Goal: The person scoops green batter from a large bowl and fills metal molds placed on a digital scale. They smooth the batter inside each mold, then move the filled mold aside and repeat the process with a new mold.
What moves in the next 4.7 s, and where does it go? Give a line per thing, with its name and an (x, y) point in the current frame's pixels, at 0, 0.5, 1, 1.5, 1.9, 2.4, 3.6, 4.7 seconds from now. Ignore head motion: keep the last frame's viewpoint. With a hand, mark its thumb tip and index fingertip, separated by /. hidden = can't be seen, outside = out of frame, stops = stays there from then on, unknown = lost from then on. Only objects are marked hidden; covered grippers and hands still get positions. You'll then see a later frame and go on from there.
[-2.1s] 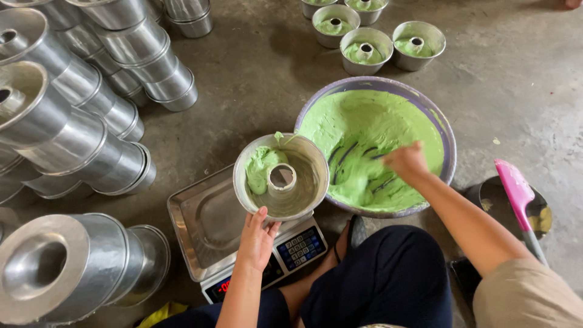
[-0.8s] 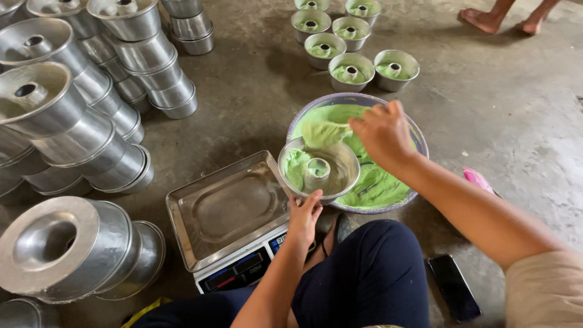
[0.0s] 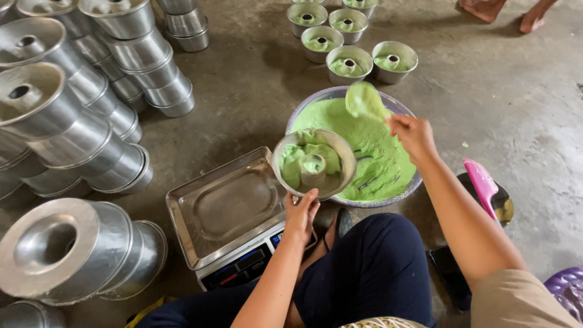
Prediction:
metal tube cake mold: (313, 164) (302, 156) (283, 156) (316, 158) (259, 171) (232, 199) stops
batter-coated plastic spoon: (370, 107) (381, 168) (336, 154) (328, 132) (274, 149) (235, 152) (321, 122) (349, 179)
left hand: (315, 192)/(297, 185) (302, 190)/(288, 180) (288, 190)/(268, 181) (329, 181)/(299, 182) (277, 193)/(247, 195) (254, 212)/(241, 216) (201, 233)/(196, 228) (301, 208)/(300, 202)
right hand: (387, 118)/(385, 115) (392, 160)/(390, 162) (343, 165)/(343, 175) (354, 129)/(356, 129) (298, 152)/(292, 145) (246, 162)/(243, 160) (341, 149)/(337, 139) (364, 181)/(366, 182)

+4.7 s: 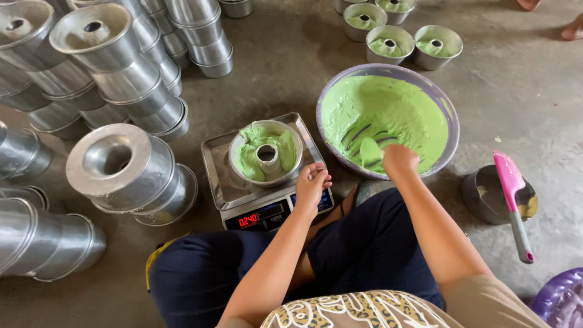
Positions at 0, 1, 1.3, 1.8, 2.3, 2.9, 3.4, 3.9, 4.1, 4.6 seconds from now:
metal tube cake mold: (266, 153) (269, 155) (271, 153) (264, 154) (260, 152) (257, 151) (256, 150) (249, 152) (250, 121) (275, 89)
batter-coated plastic spoon: (373, 152) (251, 154) (247, 154) (240, 137) (255, 128) (247, 130) (246, 125) (246, 123) (236, 89) (266, 53)
left hand: (325, 170)/(324, 166) (249, 168)/(237, 157) (235, 145)/(238, 141) (228, 166)/(222, 161) (249, 181)/(242, 179) (237, 169)/(233, 168) (233, 166)/(217, 167) (236, 171)/(236, 165) (238, 142)/(234, 143) (263, 90)/(263, 93)
right hand: (388, 154)/(390, 157) (252, 145)/(250, 134) (248, 143)/(246, 139) (247, 127)/(242, 119) (259, 113)/(266, 108) (259, 123)/(260, 121) (261, 126)/(263, 125) (271, 127)/(271, 122) (260, 106)/(261, 106) (279, 76)/(280, 79)

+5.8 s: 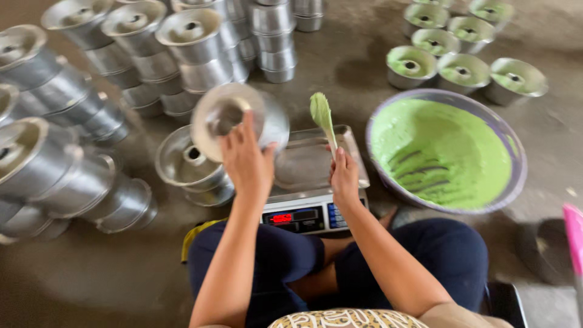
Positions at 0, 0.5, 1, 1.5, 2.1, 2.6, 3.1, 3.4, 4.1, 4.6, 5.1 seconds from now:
metal tube cake mold: (237, 122) (328, 162) (341, 165) (365, 161) (360, 151) (350, 153) (422, 155) (417, 154) (368, 153) (349, 146) (349, 145)
batter-coated plastic spoon: (323, 117) (423, 155) (401, 166) (411, 187) (435, 185) (404, 141) (435, 113) (423, 115) (438, 197) (412, 152) (416, 179)
left hand: (274, 150)/(248, 115) (298, 167)/(310, 162) (314, 169)/(317, 174) (332, 155)/(341, 166) (335, 152)/(332, 155) (328, 155)/(316, 159) (391, 148)/(389, 157) (388, 149)/(375, 150) (336, 161)/(341, 165) (327, 155)/(325, 156) (326, 156)/(327, 157)
right hand: (340, 149)/(328, 148) (446, 166)/(442, 160) (420, 163)/(413, 164) (427, 180)/(426, 183) (449, 186)/(449, 188) (410, 157)/(407, 162) (478, 109)/(465, 103) (472, 119)/(458, 113) (452, 192)/(452, 196) (436, 149)/(429, 150) (439, 173)/(435, 176)

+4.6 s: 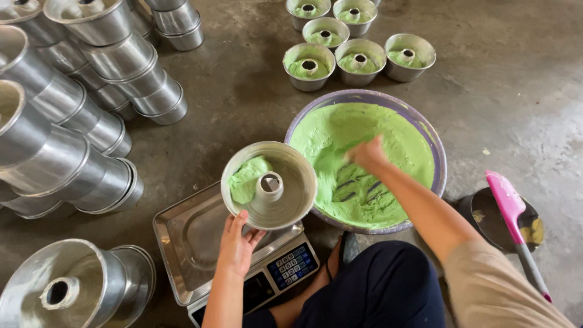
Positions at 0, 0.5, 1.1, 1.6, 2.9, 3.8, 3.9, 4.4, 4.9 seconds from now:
metal tube cake mold: (269, 185) (268, 185) (273, 188) (288, 189) (302, 184) (301, 180) (315, 177) (265, 189) (231, 227)
batter-coated plastic spoon: (339, 160) (351, 189) (355, 193) (339, 126) (371, 207) (334, 111) (325, 113) (268, 166) (224, 172)
left hand: (244, 213)/(245, 207) (243, 215)/(248, 208) (254, 218)/(248, 211) (259, 212)/(261, 209) (283, 214)/(281, 204) (281, 208)/(280, 205) (299, 202)/(300, 199) (256, 220)/(261, 214) (228, 241)/(236, 241)
right hand: (359, 152)/(353, 153) (371, 176)/(368, 179) (374, 188)/(373, 187) (354, 146)/(352, 144) (379, 203)/(380, 200) (362, 136)/(359, 132) (366, 131)/(362, 124) (308, 169)/(297, 159) (240, 186)/(238, 187)

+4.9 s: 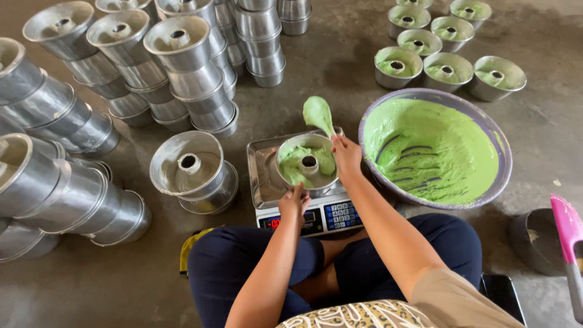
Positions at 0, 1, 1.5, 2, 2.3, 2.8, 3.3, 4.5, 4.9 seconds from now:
metal tube cake mold: (309, 164) (308, 163) (308, 163) (308, 161) (308, 162) (301, 160) (297, 162) (290, 162) (291, 141)
batter-coated plastic spoon: (321, 117) (404, 175) (389, 153) (297, 168) (291, 157) (299, 138) (281, 148) (299, 147) (296, 112)
left hand: (301, 177)/(304, 182) (284, 176)/(280, 170) (280, 178)/(276, 173) (289, 176)/(277, 166) (290, 175)/(278, 167) (285, 176)/(277, 172) (267, 164)/(266, 162) (280, 182)/(281, 184) (275, 154)/(272, 156)
right hand: (330, 131)/(326, 133) (415, 170)/(418, 169) (412, 154)/(407, 154) (300, 151)/(299, 151) (296, 153)/(293, 145) (303, 122)/(305, 114) (284, 126)/(285, 125) (318, 144)/(315, 143) (318, 132)/(310, 136)

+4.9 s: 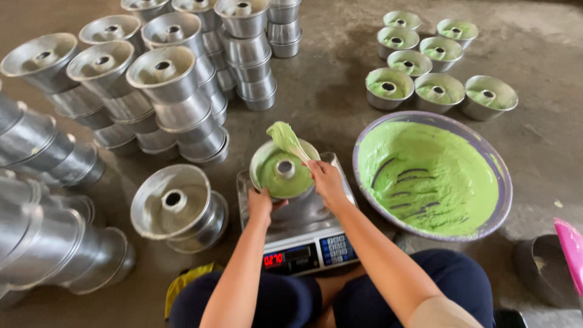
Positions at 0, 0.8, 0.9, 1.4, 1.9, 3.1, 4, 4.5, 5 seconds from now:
metal tube cake mold: (284, 169) (326, 87) (363, 41) stops
metal tube cake mold: (172, 201) (172, 201) (172, 201) (172, 201) (178, 195) (330, 202) (318, 192) (319, 191) (323, 188)
batter-coated plastic spoon: (288, 141) (327, 89) (337, 80) (321, 97) (258, 172) (441, 157) (413, 196) (433, 205) (392, 167)
left hand: (267, 183)/(265, 185) (338, 123)/(336, 107) (344, 117)/(338, 98) (308, 146)/(304, 132) (180, 223)/(189, 229) (305, 216)/(310, 215) (297, 207)/(301, 207) (298, 208)/(301, 208) (303, 204)/(302, 207)
right hand: (311, 161)/(304, 165) (334, 112)/(327, 113) (343, 105)/(335, 104) (327, 125)/(316, 122) (273, 201)/(262, 200) (455, 168)/(451, 164) (437, 187)/(432, 191) (452, 205)/(450, 209) (413, 187)/(407, 182)

